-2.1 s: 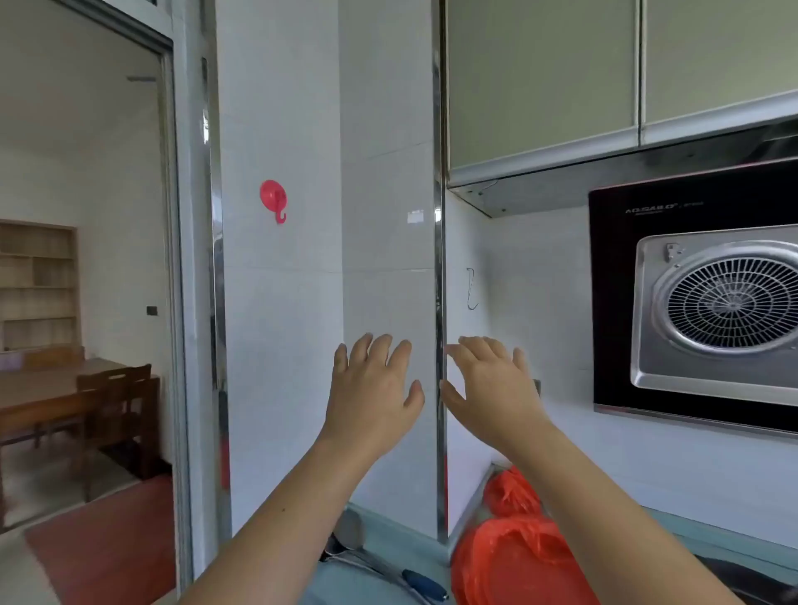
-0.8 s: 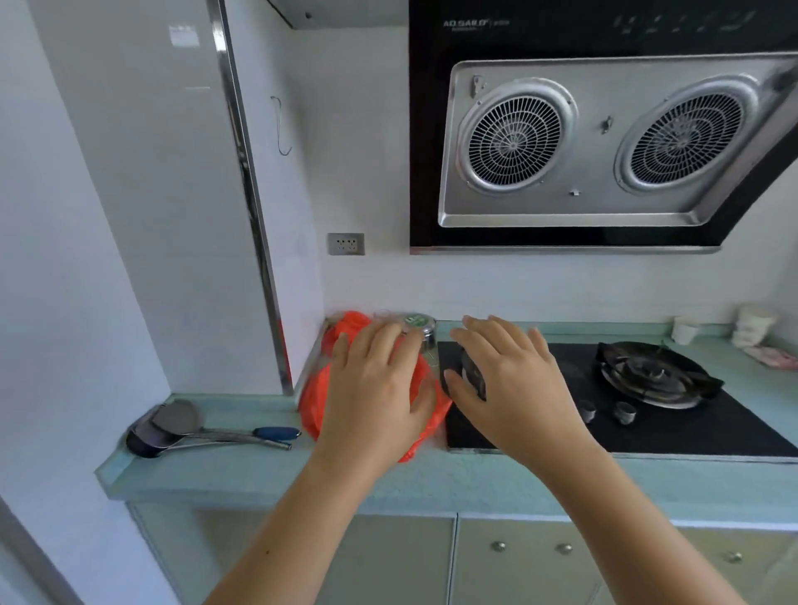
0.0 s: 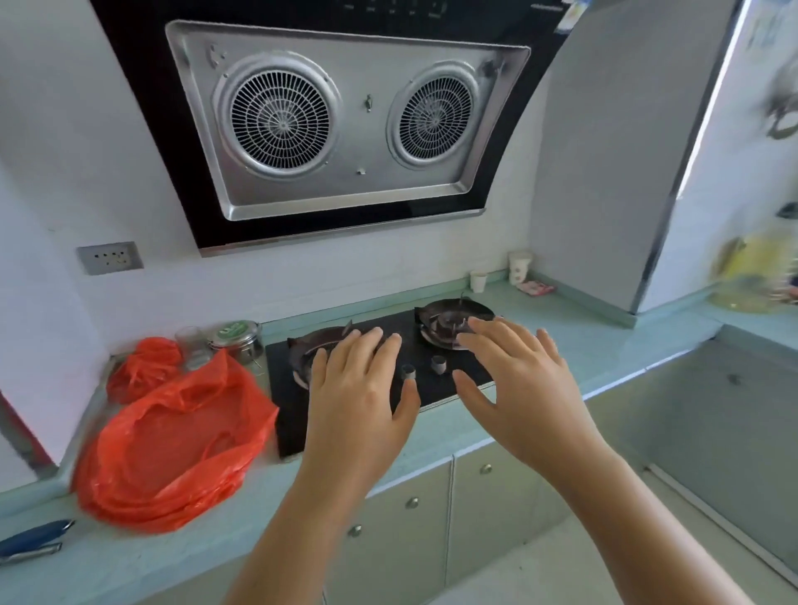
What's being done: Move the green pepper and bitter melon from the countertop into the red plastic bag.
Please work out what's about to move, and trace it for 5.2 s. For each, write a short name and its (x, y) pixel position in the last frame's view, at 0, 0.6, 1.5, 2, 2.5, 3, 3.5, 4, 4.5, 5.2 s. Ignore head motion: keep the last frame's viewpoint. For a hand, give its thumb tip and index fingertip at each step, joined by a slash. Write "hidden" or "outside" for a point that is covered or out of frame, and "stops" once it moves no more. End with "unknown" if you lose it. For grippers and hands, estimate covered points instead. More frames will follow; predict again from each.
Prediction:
left hand: (407, 375)/(392, 343) (772, 359)/(738, 331) outside outside outside outside outside outside outside outside
right hand: (460, 366)/(460, 342) outside outside outside outside outside outside outside outside outside

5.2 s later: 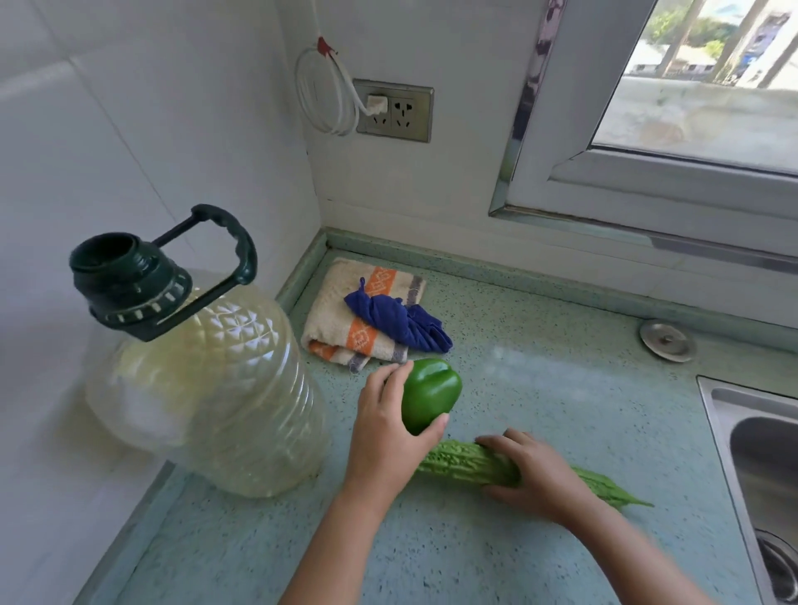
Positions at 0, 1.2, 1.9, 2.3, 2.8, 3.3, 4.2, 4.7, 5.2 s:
long green bitter melon: (511, 470) outside hidden hidden hidden hidden hidden hidden hidden
right hand: (479, 483)/(470, 432) outside unknown

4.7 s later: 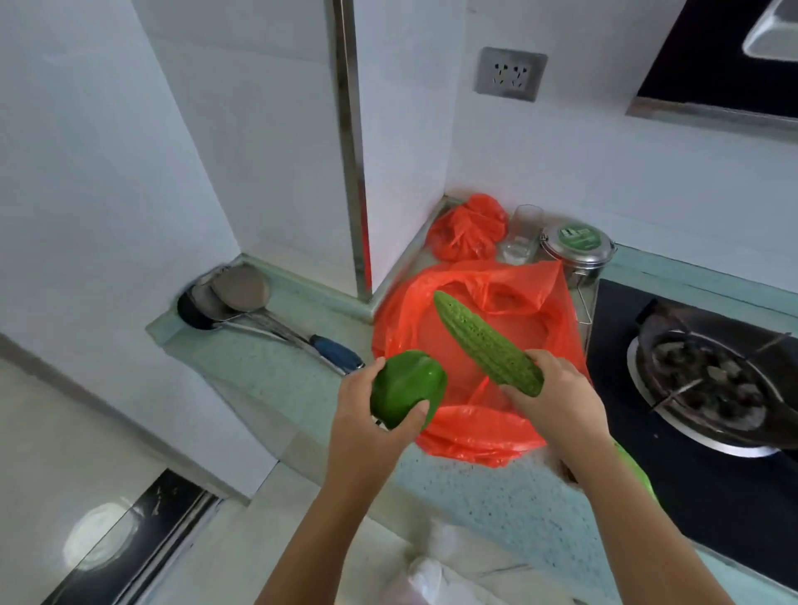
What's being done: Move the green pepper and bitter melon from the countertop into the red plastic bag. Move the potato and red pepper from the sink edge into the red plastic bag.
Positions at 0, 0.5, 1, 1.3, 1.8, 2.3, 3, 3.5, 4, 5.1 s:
green bell pepper: (408, 389) (458, 319) (463, 316) (466, 312) (465, 298) (463, 298) (458, 298) (458, 298) hidden hidden
long green bitter melon: (526, 378) (514, 348) (513, 346) (510, 346) (512, 346) (516, 345) (520, 352) (520, 352) (520, 352) hidden
left hand: (426, 403)/(389, 355) (470, 331)/(450, 296) (474, 328)/(455, 298) (476, 324)/(458, 293) (474, 315)/(455, 283) (466, 324)/(455, 288) (538, 346)/(553, 326) (582, 488)/(622, 466) outside unknown
right hand: (501, 383)/(523, 350) (501, 333)/(520, 328) (501, 326)/(521, 324) (500, 328)/(521, 325) (505, 327)/(525, 321) (511, 324)/(528, 311) (582, 356)/(603, 348) (617, 567)/(670, 571) unknown

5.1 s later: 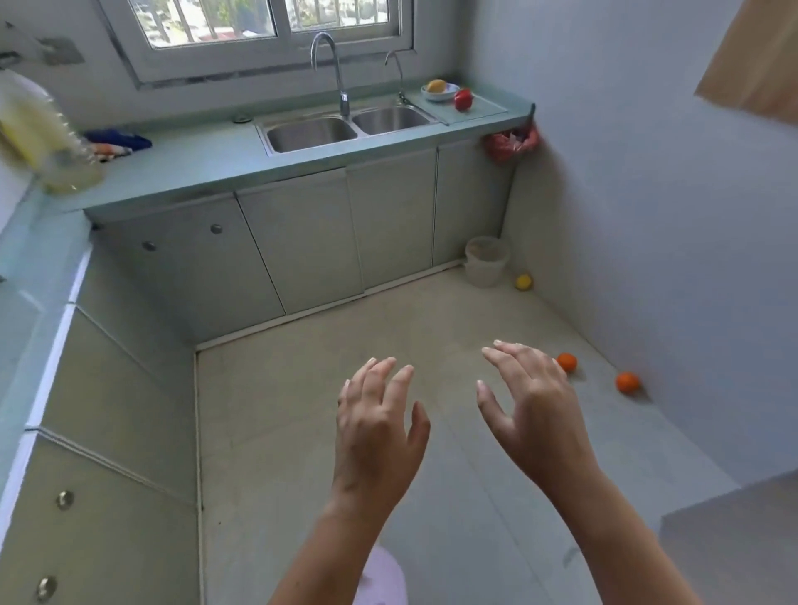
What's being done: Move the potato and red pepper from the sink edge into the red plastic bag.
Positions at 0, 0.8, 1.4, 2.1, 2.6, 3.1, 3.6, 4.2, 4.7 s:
left hand: (413, 400)/(407, 371) (354, 210)/(352, 199) (441, 128)/(440, 126) (414, 82)/(414, 82) (413, 87)/(413, 87) (434, 72)/(432, 73) (441, 85)/(441, 78) (439, 95)/(438, 82) (441, 89)/(437, 76)
right hand: (483, 380)/(486, 354) (384, 197)/(391, 193) (463, 124)/(468, 124) (433, 77)/(438, 79) (429, 75)/(434, 79) (453, 72)/(458, 76) (453, 101)/(460, 97) (448, 95)/(453, 94) (448, 97)/(454, 95)

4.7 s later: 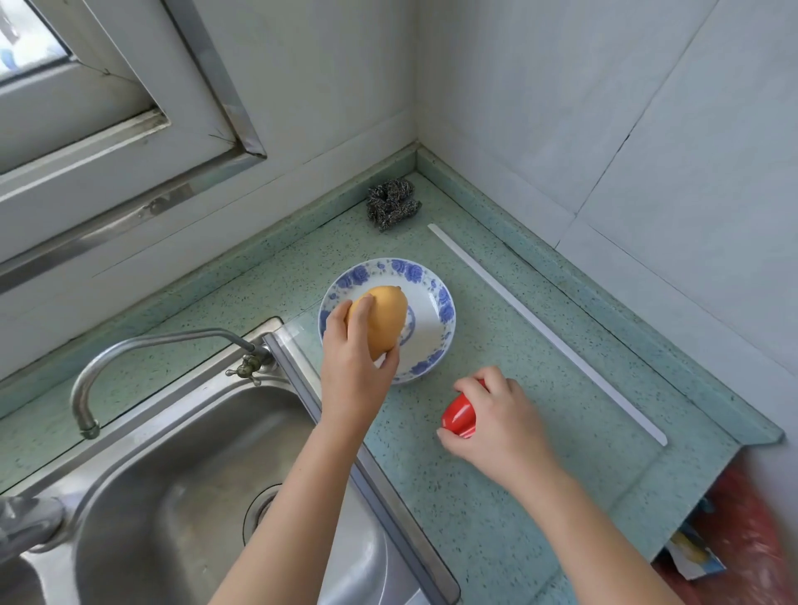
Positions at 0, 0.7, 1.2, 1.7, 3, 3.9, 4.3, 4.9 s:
yellow potato: (379, 319) (330, 447) outside hidden hidden hidden hidden hidden
red bell pepper: (466, 414) (440, 457) outside hidden hidden hidden hidden hidden
left hand: (393, 346)/(370, 296) (361, 464)/(293, 424) outside unknown
right hand: (435, 425)/(452, 382) (400, 491)/(421, 422) outside unknown

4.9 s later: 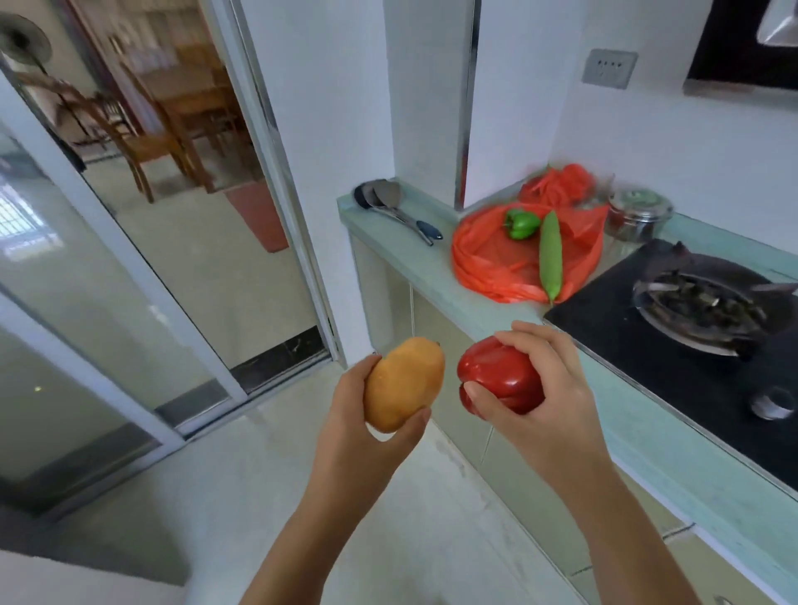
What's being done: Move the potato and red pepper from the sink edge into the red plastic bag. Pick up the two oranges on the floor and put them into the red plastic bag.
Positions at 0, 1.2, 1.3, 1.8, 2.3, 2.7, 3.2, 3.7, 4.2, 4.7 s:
yellow potato: (404, 383) (380, 206) (394, 206) (467, 211) (496, 231) stops
red bell pepper: (501, 377) (408, 188) (425, 189) (511, 215) (524, 233) stops
left hand: (429, 411)/(387, 353) (382, 201)/(369, 181) (395, 201)/(385, 181) (469, 204)/(465, 188) (500, 224)/(497, 208) (506, 230)/(499, 219) (506, 226)/(498, 221) (509, 206)/(514, 202) (517, 185)/(528, 175) (474, 201)/(494, 198)
right hand: (465, 395)/(494, 337) (387, 188)/(407, 171) (404, 188)/(423, 172) (493, 209)/(515, 201) (508, 221)/(526, 224) (510, 223)/(527, 224) (508, 225)/(527, 222) (532, 207)/(549, 211) (526, 183)/(544, 185) (476, 200)/(500, 202)

